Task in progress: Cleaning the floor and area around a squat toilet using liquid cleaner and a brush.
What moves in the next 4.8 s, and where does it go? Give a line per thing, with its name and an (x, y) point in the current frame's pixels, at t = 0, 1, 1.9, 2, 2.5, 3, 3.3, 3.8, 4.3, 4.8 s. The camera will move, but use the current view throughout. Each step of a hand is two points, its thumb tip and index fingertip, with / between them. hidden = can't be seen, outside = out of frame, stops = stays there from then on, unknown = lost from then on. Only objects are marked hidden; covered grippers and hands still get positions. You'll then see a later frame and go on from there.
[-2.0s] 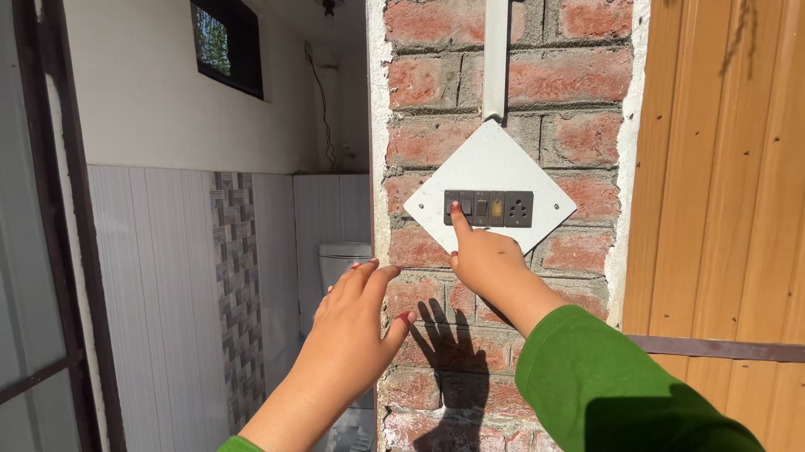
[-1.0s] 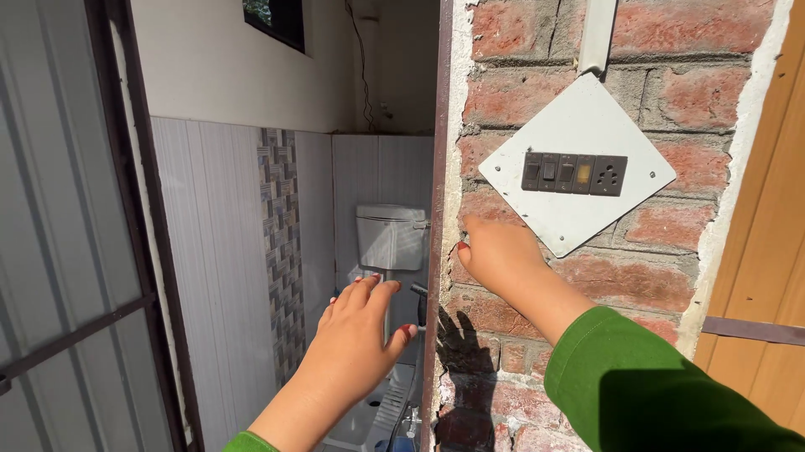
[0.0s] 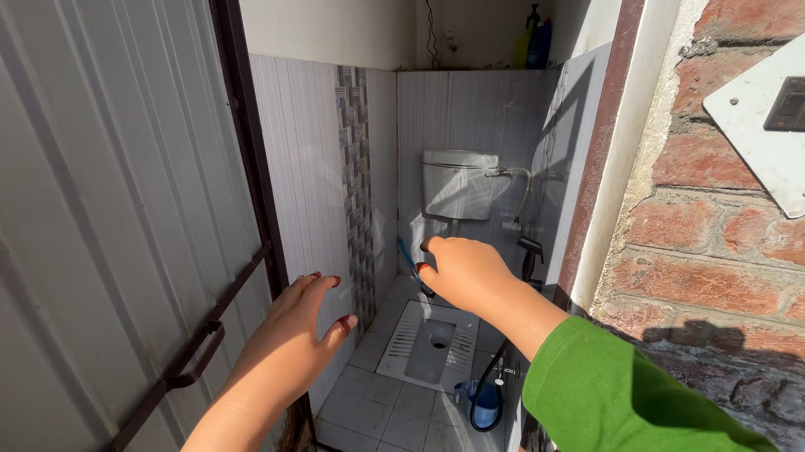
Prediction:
red bottle cap: hidden hidden hidden hidden (530, 4) (530, 4) (530, 4) (553, 12) (552, 15) (546, 5)
left hand: (349, 317)/(327, 276) (410, 244)/(393, 238) (410, 138)/(404, 137) (420, 132)/(415, 129) (451, 88)/(447, 81) (478, 71)/(476, 62) (490, 66)/(486, 59) (494, 95)/(490, 87) (497, 82)/(495, 65) (498, 87)/(494, 68)
right hand: (423, 268)/(432, 249) (426, 218)/(434, 218) (434, 137)/(443, 142) (442, 132)/(451, 137) (453, 86)/(461, 88) (494, 53)/(502, 53) (524, 29)/(534, 24) (546, 44)/(563, 36) (543, 46)/(559, 44) (539, 36)/(550, 35)

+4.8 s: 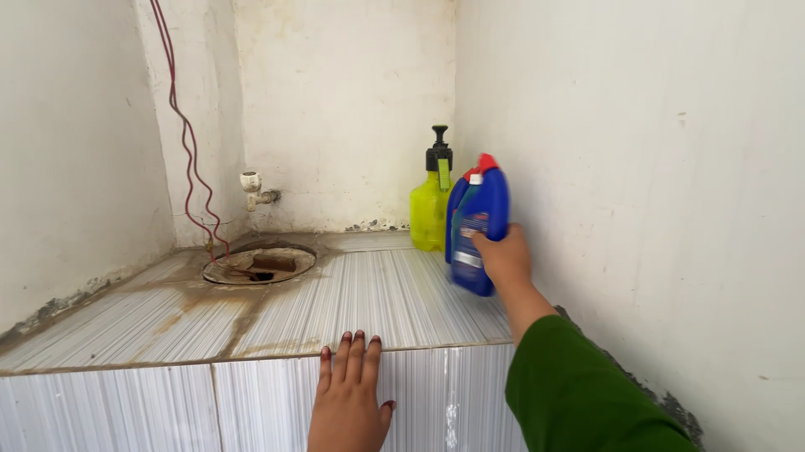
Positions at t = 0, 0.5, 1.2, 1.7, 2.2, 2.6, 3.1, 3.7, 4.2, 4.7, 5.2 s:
blue toilet cleaner bottle: (479, 231) (466, 298) hidden hidden hidden hidden hidden hidden hidden hidden hidden
red bottle cap: (487, 162) (460, 188) hidden hidden hidden hidden hidden hidden hidden hidden hidden
left hand: (392, 405)/(372, 335) (375, 365)/(372, 341) unknown
right hand: (475, 234)/(499, 229) (485, 299)/(483, 276) unknown

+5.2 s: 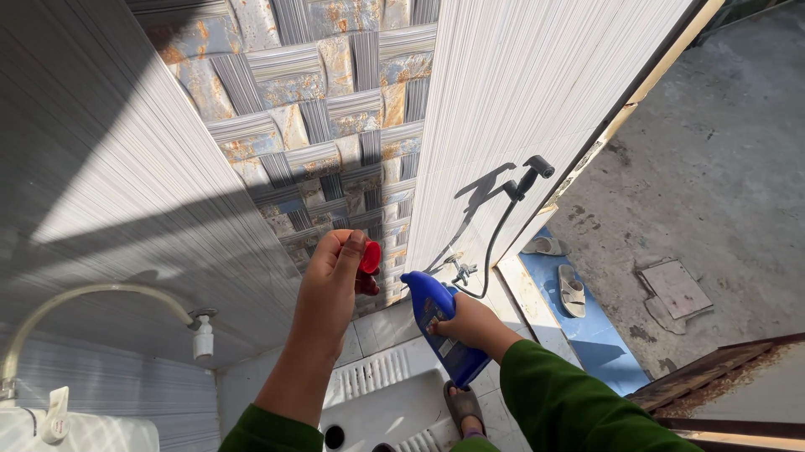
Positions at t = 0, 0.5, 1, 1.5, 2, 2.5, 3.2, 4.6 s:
blue toilet cleaner bottle: (445, 329) (429, 311) (440, 295) (367, 309) (337, 339) (441, 316) (364, 282) (557, 348)
red bottle cap: (369, 257) (364, 252) (368, 239) (322, 246) (295, 263) (339, 268) (302, 276) (499, 244)
left hand: (352, 234)/(368, 244) (348, 230)/(364, 240) (359, 221)/(364, 228) (311, 226)/(323, 234) (282, 243)/(296, 252) (334, 248)/(343, 255) (295, 261)/(305, 262) (506, 231)/(503, 239)
right hand: (432, 331)/(452, 310) (428, 319)/(439, 297) (440, 300)/(447, 281) (374, 319)/(376, 294) (350, 347)/(350, 327) (452, 320)/(450, 309) (356, 290)/(359, 274) (566, 354)/(562, 340)

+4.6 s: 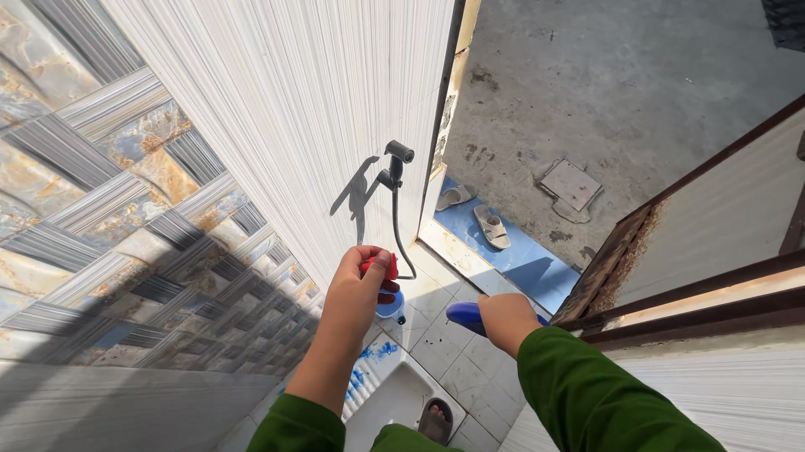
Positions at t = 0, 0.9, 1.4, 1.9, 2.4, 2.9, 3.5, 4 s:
blue toilet cleaner bottle: (488, 320) (519, 272) (517, 232) (525, 221) (620, 345) (636, 319) (627, 360) (592, 393)
red bottle cap: (384, 266) (487, 201) (488, 178) (480, 182) (529, 249) (540, 257) (620, 289) (651, 307)
left hand: (383, 253)/(387, 257) (501, 193)/(500, 197) (499, 164)/(501, 171) (492, 172)/(494, 178) (541, 243)/(541, 244) (545, 252)/(560, 257) (625, 280)/(638, 285) (660, 300)/(670, 314)
right hand: (497, 322)/(490, 309) (528, 280)/(530, 264) (516, 234)/(520, 224) (531, 229)/(535, 217) (622, 358)/(637, 353) (632, 328)/(653, 322) (631, 367)/(630, 361) (592, 396)/(600, 395)

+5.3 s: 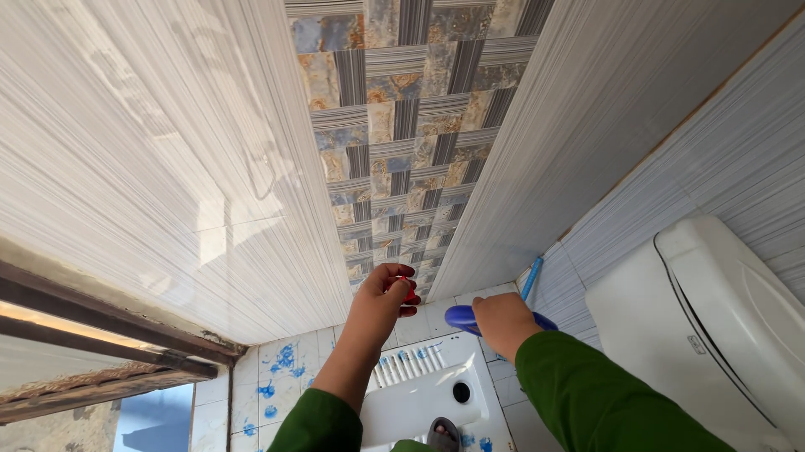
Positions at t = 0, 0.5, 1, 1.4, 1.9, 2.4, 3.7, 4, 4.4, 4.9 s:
blue toilet cleaner bottle: (492, 321) (469, 324) (512, 268) (441, 244) (337, 263) (416, 274) (356, 289) (267, 343) (259, 365) (328, 351)
red bottle cap: (406, 290) (421, 282) (434, 269) (374, 267) (295, 270) (339, 266) (274, 320) (196, 367) (187, 386) (242, 350)
left hand: (404, 282)/(411, 271) (419, 275)/(424, 265) (436, 263)/(437, 254) (367, 254)/(365, 249) (284, 257)/(293, 257) (326, 245)/(347, 262) (266, 308)/(273, 310) (181, 358)/(192, 356) (167, 377)/(179, 374) (232, 339)/(238, 340)
right hand: (492, 324)/(487, 310) (474, 327)/(468, 317) (514, 270)/(508, 254) (450, 249)/(443, 231) (348, 269)/(348, 255) (425, 274)/(419, 258) (363, 289)/(356, 277) (273, 342)/(266, 335) (240, 387)/(243, 387) (330, 343)/(325, 339)

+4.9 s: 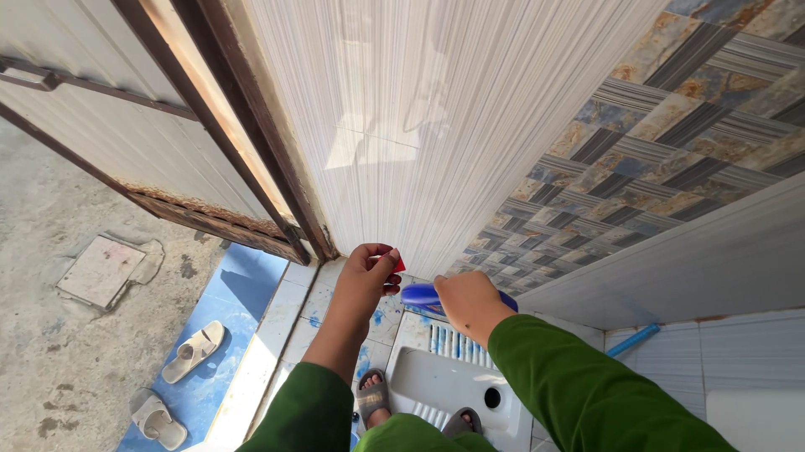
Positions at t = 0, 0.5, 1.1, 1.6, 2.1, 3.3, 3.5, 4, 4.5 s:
blue toilet cleaner bottle: (448, 303) (502, 324) (577, 357) (570, 360) (558, 392) (549, 432) (580, 442) (590, 450) outside
red bottle cap: (395, 264) (452, 273) (494, 282) (519, 286) (514, 291) (496, 289) (507, 292) (533, 297) (591, 339)
left hand: (394, 251)/(393, 254) (455, 261)/(450, 261) (500, 269)/(494, 271) (529, 277)/(518, 276) (523, 283)/(514, 282) (505, 284)/(498, 281) (518, 287)/(510, 284) (544, 293)/(535, 290) (603, 338)/(591, 331)
right hand: (453, 297)/(449, 291) (509, 323)/(503, 313) (576, 358)/(575, 344) (577, 365)/(576, 344) (555, 385)/(552, 372) (536, 417)/(536, 416) (565, 427)/(567, 428) (575, 429)/(574, 429) outside

